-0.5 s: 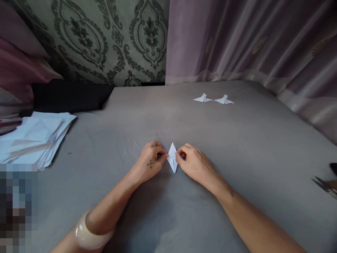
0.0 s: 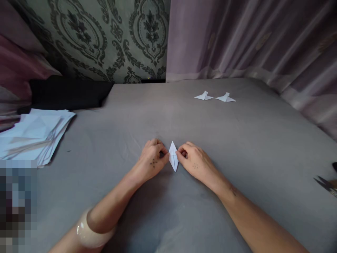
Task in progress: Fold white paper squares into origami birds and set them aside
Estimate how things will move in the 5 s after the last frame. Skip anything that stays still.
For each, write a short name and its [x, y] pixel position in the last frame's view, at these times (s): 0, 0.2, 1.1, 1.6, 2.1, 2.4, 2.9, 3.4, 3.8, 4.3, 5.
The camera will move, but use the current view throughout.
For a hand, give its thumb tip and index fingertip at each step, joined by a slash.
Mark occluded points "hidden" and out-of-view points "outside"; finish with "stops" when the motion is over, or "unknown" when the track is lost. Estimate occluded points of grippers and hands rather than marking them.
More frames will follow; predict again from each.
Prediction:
partly folded white origami paper: [173, 156] [173, 157] [174, 155] [174, 157] [174, 158] [177, 151] [180, 152] [178, 152] [180, 156] [178, 157] [175, 151]
left hand: [168, 154]/[167, 156] [167, 154]/[167, 152] [166, 169]/[173, 165] [165, 163]/[170, 168] [168, 159]/[171, 155] [172, 156]/[174, 150] [178, 157]/[176, 152] [181, 158]/[177, 155] [182, 162]/[176, 161] [180, 157]/[179, 155] [178, 152]/[176, 148]
right hand: [178, 153]/[178, 156] [178, 153]/[179, 155] [184, 162]/[174, 155] [187, 163]/[177, 158] [178, 160]/[180, 157] [183, 151]/[182, 150] [184, 151]/[184, 147] [181, 154]/[183, 152] [177, 162]/[176, 153] [178, 159]/[179, 151] [181, 154]/[180, 156]

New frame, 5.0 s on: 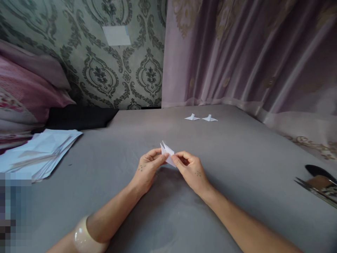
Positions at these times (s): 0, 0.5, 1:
right hand: [172, 156]/[172, 160] [171, 157]/[174, 168] [172, 156]/[174, 154]

